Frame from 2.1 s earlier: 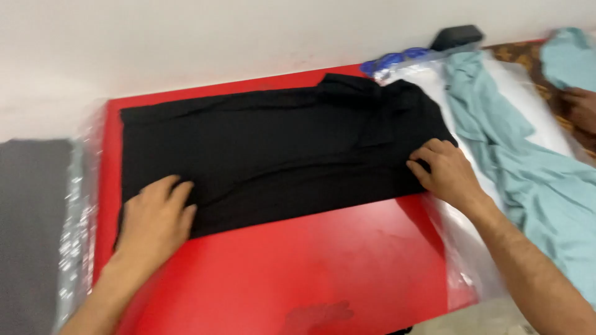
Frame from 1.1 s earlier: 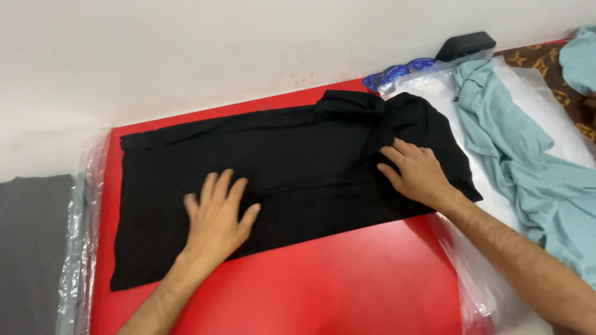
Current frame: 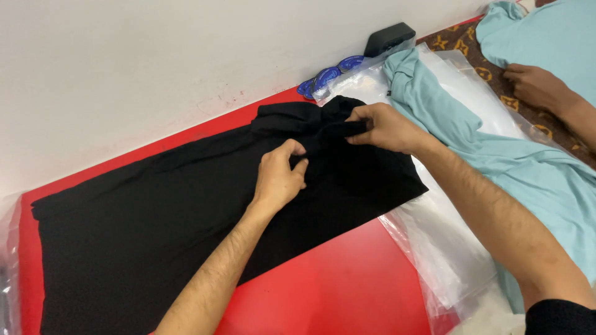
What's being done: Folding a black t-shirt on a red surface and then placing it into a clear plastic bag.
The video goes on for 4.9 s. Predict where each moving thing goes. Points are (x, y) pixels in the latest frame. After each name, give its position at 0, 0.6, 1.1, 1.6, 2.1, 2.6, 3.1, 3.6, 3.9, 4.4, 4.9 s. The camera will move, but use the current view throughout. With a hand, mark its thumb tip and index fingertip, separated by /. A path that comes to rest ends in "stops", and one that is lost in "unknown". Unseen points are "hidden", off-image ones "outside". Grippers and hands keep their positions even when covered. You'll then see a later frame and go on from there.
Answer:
black t-shirt: (228, 209) (229, 214) (228, 216) (235, 216) (246, 247) (251, 237) (258, 232) (263, 242) (260, 245) (258, 259) (261, 243)
left hand: (303, 163)/(303, 151) (311, 198)/(320, 191) (329, 193)/(321, 180) (271, 214)/(267, 187) (205, 274)/(182, 242) (153, 204)/(160, 188) (102, 215)/(102, 199) (69, 299)/(80, 286) (64, 315)/(79, 301) outside/(78, 318) (204, 247)/(199, 212)
right hand: (350, 140)/(347, 130) (393, 170)/(378, 166) (397, 134)/(390, 127) (329, 183)/(330, 155) (340, 189)/(345, 169) (270, 167)/(256, 159) (317, 128)/(318, 114) (370, 183)/(361, 174) (380, 181)/(368, 172) (367, 230)/(352, 205) (361, 126)/(344, 103)

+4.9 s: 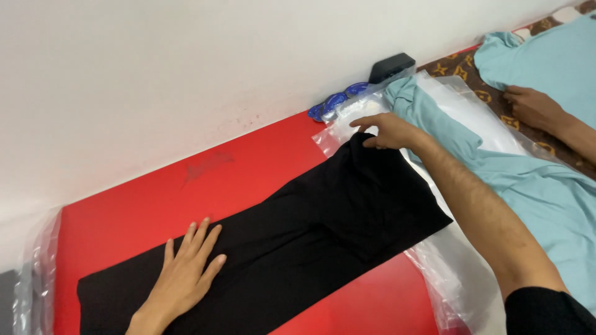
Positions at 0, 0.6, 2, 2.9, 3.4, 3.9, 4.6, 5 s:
black t-shirt: (275, 256) (272, 244) (272, 235) (271, 248) (265, 248) stops
left hand: (223, 259)/(219, 226) (214, 256)/(211, 223) (344, 228)/(342, 208) (352, 208)/(349, 207) (346, 215)/(345, 212) (331, 189)/(329, 177) (313, 185)/(304, 156) (319, 188)/(312, 172)
right hand: (367, 146)/(351, 125) (380, 138)/(380, 133) (372, 123)/(365, 117) (402, 242)/(369, 193) (389, 206)/(383, 202) (387, 162)/(384, 163) (367, 158)/(368, 150) (371, 145)/(376, 146)

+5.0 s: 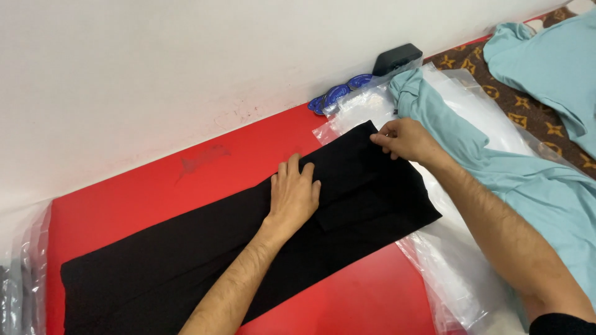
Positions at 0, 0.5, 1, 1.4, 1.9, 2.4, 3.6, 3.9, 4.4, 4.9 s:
black t-shirt: (261, 247) (261, 245) (260, 240) (262, 240) (262, 236) (263, 236) (264, 239) (261, 242) (261, 242) (265, 230)
left hand: (317, 185)/(310, 166) (336, 204)/(337, 181) (370, 195)/(364, 171) (364, 197)/(358, 172) (362, 196)/(364, 178) (364, 199)/(363, 180) (245, 190)/(238, 176) (218, 206)/(212, 204) (189, 213)/(178, 209) (144, 226)/(134, 232)
right hand: (373, 140)/(378, 140) (375, 123)/(375, 118) (373, 121)/(361, 117) (371, 119)/(363, 114) (369, 115)/(359, 111) (381, 101)/(369, 91) (325, 160)/(326, 138) (323, 141)/(326, 137) (329, 137)/(334, 136) (331, 132)/(338, 131)

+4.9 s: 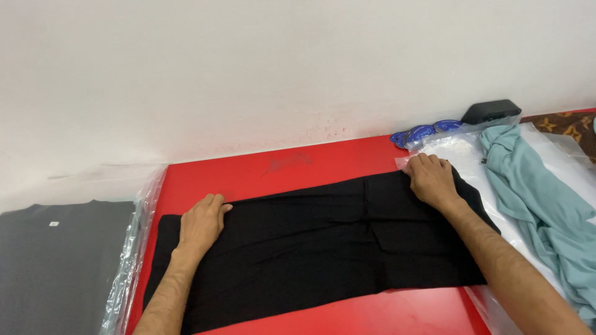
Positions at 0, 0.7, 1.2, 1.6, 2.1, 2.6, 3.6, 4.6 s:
black t-shirt: (326, 242) (322, 249) (327, 244) (328, 245) (321, 246) (308, 253) (300, 251) (321, 249)
left hand: (230, 206)/(221, 209) (346, 227)/(334, 199) (246, 232)/(232, 208) (228, 228)/(200, 211) (277, 236)/(267, 212) (186, 301)/(168, 278) (158, 313)/(143, 321) (196, 292)/(197, 272)
right hand: (407, 169)/(414, 170) (369, 213)/(373, 194) (374, 217)/(374, 192) (375, 213)/(376, 193) (324, 225)/(322, 201) (269, 213)/(272, 194) (183, 218)/(173, 216) (209, 213)/(197, 210)

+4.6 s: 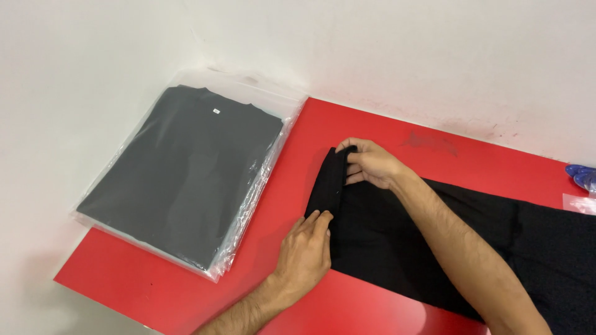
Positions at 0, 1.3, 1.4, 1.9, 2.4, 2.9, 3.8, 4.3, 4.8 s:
left hand: (324, 231)/(329, 214) (339, 251)/(344, 227) (347, 260)/(343, 228) (340, 253)/(328, 219) (311, 242)/(301, 227) (306, 234)/(305, 219) (307, 239)/(315, 237) (313, 232)/(317, 227) (310, 238)/(317, 234)
right hand: (346, 162)/(338, 155) (348, 173)/(338, 156) (354, 175)/(341, 153) (306, 180)/(321, 158) (325, 162)/(320, 152) (325, 155)/(325, 148) (346, 171)/(347, 157) (316, 266)/(322, 242) (323, 265)/(319, 257)

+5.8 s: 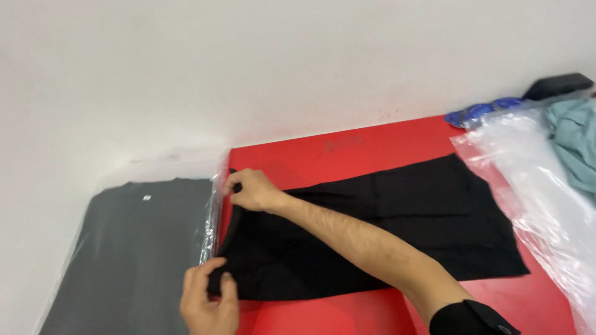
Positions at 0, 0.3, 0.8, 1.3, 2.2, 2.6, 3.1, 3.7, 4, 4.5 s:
black t-shirt: (372, 228) (382, 232) (409, 223) (417, 221) (413, 225) (422, 225) (416, 222) (414, 219) (418, 217) (420, 220)
left hand: (225, 275)/(227, 262) (336, 248)/(340, 233) (488, 249)/(512, 233) (504, 250)/(524, 233) (505, 264)/(512, 269) (364, 174)/(361, 166) (349, 163)/(349, 174) (348, 180)/(342, 167) (359, 264)/(353, 230) (358, 282)/(358, 254)
right hand: (238, 198)/(229, 196) (311, 166)/(290, 153) (442, 174)/(433, 162) (458, 168)/(447, 154) (456, 162)/(457, 147) (414, 196)/(415, 172) (405, 205)/(408, 176) (407, 204)/(408, 176) (388, 272)/(378, 242) (381, 278)/(377, 273)

